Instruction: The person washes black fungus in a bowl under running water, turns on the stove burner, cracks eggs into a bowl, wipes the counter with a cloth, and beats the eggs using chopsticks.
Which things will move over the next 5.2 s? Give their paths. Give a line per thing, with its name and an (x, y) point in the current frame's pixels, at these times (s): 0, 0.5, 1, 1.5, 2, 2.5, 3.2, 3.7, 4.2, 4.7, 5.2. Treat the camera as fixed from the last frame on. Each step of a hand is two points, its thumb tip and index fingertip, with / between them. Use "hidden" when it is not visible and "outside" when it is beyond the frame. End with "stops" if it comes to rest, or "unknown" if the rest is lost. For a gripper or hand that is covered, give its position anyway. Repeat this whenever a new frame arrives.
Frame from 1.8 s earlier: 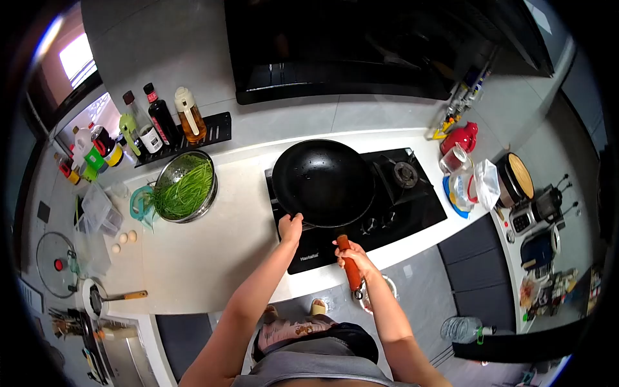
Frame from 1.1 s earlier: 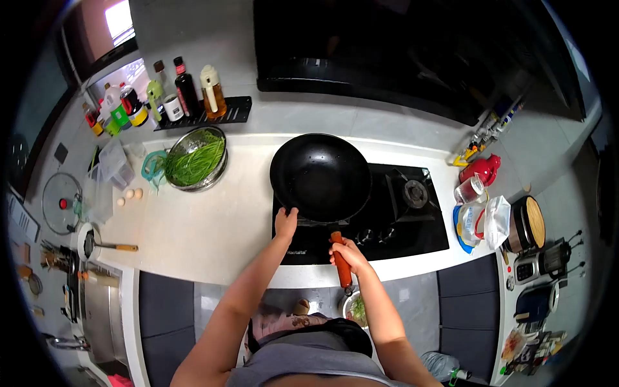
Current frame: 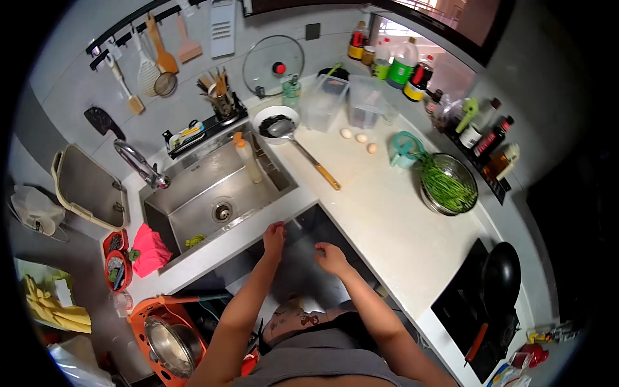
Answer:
metal spatula with wooden handle: (305, 153) (299, 146) (318, 148) (337, 165) stops
white bowl: (276, 125) (276, 125) (276, 125) (279, 136) (301, 162) stops
black fungus: (270, 126) (270, 126) (270, 126) (278, 137) (293, 154) (301, 160) (305, 155) (303, 169) (305, 156) (303, 160) (303, 154)
left hand: (281, 227)/(284, 223) (260, 181)/(262, 178) (271, 140)/(266, 141) (272, 152)/(271, 151) (287, 178)/(288, 172) (296, 168)/(302, 145) (300, 164)/(301, 147) (306, 163)/(305, 158) (299, 160)/(300, 150) (297, 166)/(299, 160) (301, 165)/(297, 145)
right hand: (316, 256)/(317, 246) (317, 172)/(324, 158) (331, 169)/(333, 164) (351, 182)/(355, 174) (304, 163)/(306, 147) (308, 165)/(307, 159) (306, 170)/(317, 153) (309, 166)/(312, 159) (305, 169)/(318, 153) (309, 169)/(309, 158) (306, 170)/(314, 152)

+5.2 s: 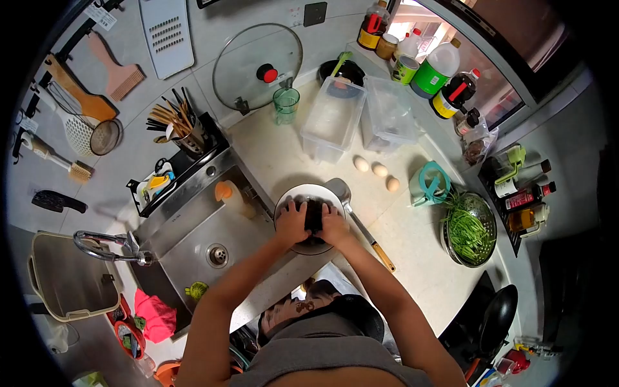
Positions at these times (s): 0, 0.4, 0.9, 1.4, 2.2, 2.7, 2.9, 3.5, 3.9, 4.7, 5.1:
white bowl: (309, 219) (309, 219) (309, 219) (309, 219) (309, 219) (304, 222) (300, 223) (252, 243) (207, 257) (206, 261) (204, 263)
black fungus: (312, 217) (312, 222) (313, 226) (310, 226) (316, 226) (311, 231) (308, 232) (261, 249) (216, 262) (204, 267) (216, 265)
left hand: (311, 232)/(303, 203) (307, 222)/(310, 206) (309, 225)/(307, 220) (305, 242)/(315, 204) (324, 226)/(320, 205) (323, 233)/(324, 219) (318, 236)/(321, 223) (271, 245)/(264, 225) (219, 252)/(215, 239) (202, 265)/(192, 251) (212, 263)/(202, 246)
right hand: (317, 236)/(326, 206) (321, 225)/(317, 208) (320, 222)/(321, 214) (314, 234)/(313, 203) (341, 218)/(344, 210) (328, 237)/(327, 222) (326, 238)/(323, 228) (277, 236)/(276, 230) (215, 247)/(228, 233) (223, 260)/(227, 250) (214, 261)/(227, 246)

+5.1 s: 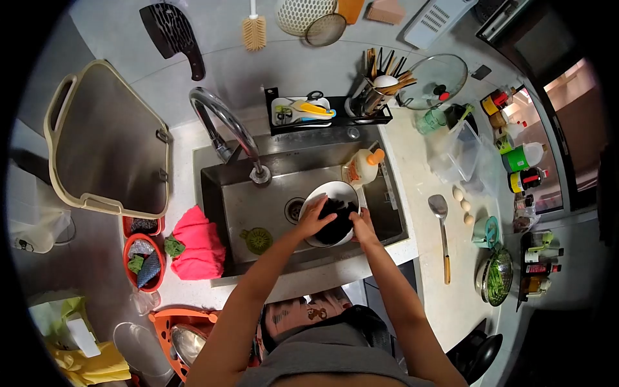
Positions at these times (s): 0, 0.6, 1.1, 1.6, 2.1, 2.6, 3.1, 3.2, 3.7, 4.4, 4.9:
white bowl: (330, 214) (330, 218) (315, 217) (296, 199) (283, 198) (284, 203) (271, 205) (272, 205) (269, 207) (273, 206) (272, 203)
black fungus: (335, 221) (335, 222) (320, 221) (292, 199) (281, 199) (283, 205) (279, 210) (281, 209) (276, 208) stops
left hand: (334, 217)/(326, 196) (338, 222)/(332, 201) (325, 220)/(317, 199) (233, 173)/(227, 156) (266, 191)/(266, 171) (272, 202)/(264, 178) (280, 201)/(273, 189) (282, 209)/(279, 189) (285, 208)/(284, 194) (278, 212)/(276, 200) (262, 211)/(264, 200)
right hand: (351, 216)/(359, 208) (350, 216)/(361, 212) (335, 217)/(345, 209) (316, 222)/(317, 210) (300, 221)/(303, 209) (302, 226)/(301, 213) (296, 225)/(297, 208) (297, 225)/(298, 210) (294, 226)/(294, 211) (295, 227)/(297, 211) (294, 224)/(295, 206)

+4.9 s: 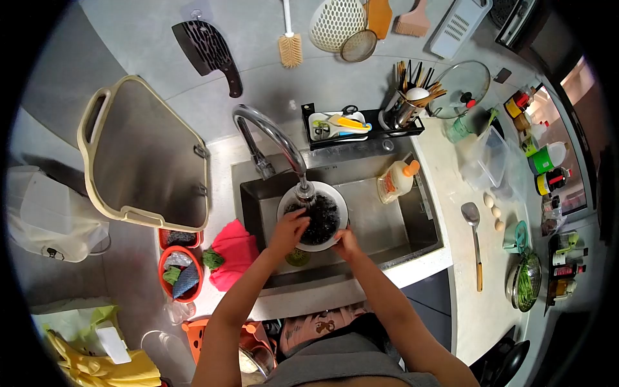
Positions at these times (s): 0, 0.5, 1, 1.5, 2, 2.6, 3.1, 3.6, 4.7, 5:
white bowl: (312, 216) (324, 218) (340, 225) (355, 233) (367, 233) (372, 236) (374, 236) (370, 237) (365, 238) (350, 231)
black fungus: (316, 219) (322, 220) (341, 226) (362, 236) (369, 235) (377, 244) (376, 243) (371, 242) (365, 245) (351, 238)
left hand: (305, 224)/(306, 214) (284, 161)/(276, 157) (346, 240)/(362, 227) (365, 238)/(361, 231) (362, 244)/(367, 232) (385, 238)/(389, 217) (382, 234)/(385, 219) (375, 232)/(378, 219) (373, 238)/(374, 227) (359, 230)/(360, 218)
right hand: (335, 236)/(335, 218) (347, 239)/(346, 223) (362, 246)/(360, 231) (377, 255)/(376, 242) (387, 259)/(387, 243) (392, 260)/(392, 244) (396, 255)/(395, 241) (394, 246)/(392, 239) (381, 235)/(391, 233) (368, 231)/(380, 226)

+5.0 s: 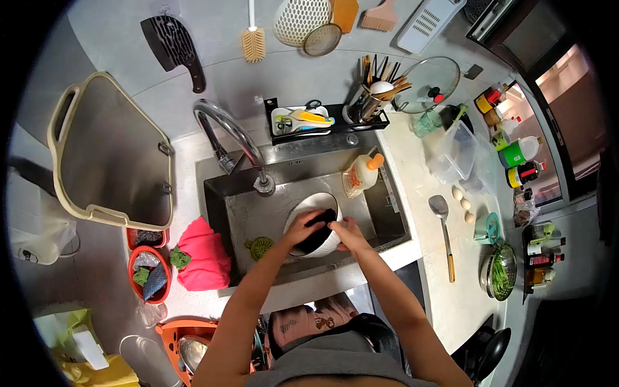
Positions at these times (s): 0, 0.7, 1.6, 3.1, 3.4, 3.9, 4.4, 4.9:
white bowl: (313, 225) (308, 222) (285, 204) (288, 208) (288, 210) (292, 212) (285, 214) (287, 212)
black fungus: (315, 232) (312, 229) (281, 204) (289, 214) (289, 214) (290, 214) (284, 217) (284, 214)
left hand: (323, 224)/(323, 212) (318, 222)/(318, 208) (242, 182)/(245, 164) (276, 199)/(269, 186) (278, 199)/(269, 185) (273, 197)/(266, 186) (271, 197)/(265, 184) (243, 157)/(239, 156)
right hand: (331, 224)/(344, 220) (327, 222)/(340, 215) (307, 227)/(309, 211) (309, 233)/(310, 215) (310, 233)/(312, 216) (312, 234)/(315, 219) (308, 236)/(309, 219) (310, 237)/(309, 219)

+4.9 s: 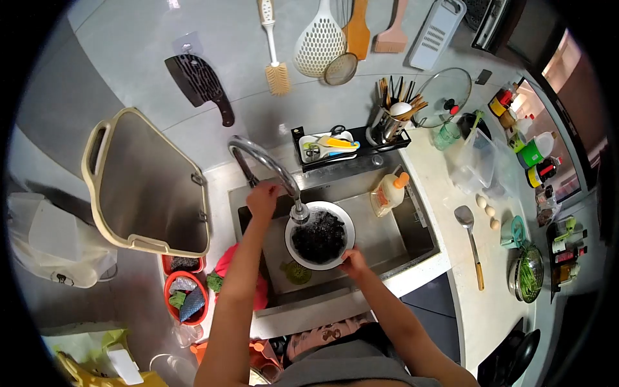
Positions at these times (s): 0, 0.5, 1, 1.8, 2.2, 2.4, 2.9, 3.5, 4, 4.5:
white bowl: (320, 235) (364, 241) (440, 250) (454, 251) stops
black fungus: (318, 237) (364, 241) (451, 253) (462, 253) (459, 250) (455, 246) (452, 249) (459, 249) (450, 251) (466, 247)
left hand: (276, 186)/(273, 185) (305, 245)/(304, 247) (444, 269)/(458, 254) (465, 246)/(460, 242) (448, 264)/(460, 241) (443, 264)/(456, 245) (447, 249)/(446, 243) (450, 263)/(464, 239) (450, 245)/(449, 239) (463, 255)/(465, 234)
right hand: (344, 257)/(342, 240) (384, 266)/(384, 251) (452, 275)/(453, 262) (468, 269)/(466, 263) (460, 261)/(469, 245) (454, 262)/(461, 244) (456, 256)/(458, 254) (451, 267)/(463, 241) (454, 252)/(455, 249) (462, 259)/(475, 239)

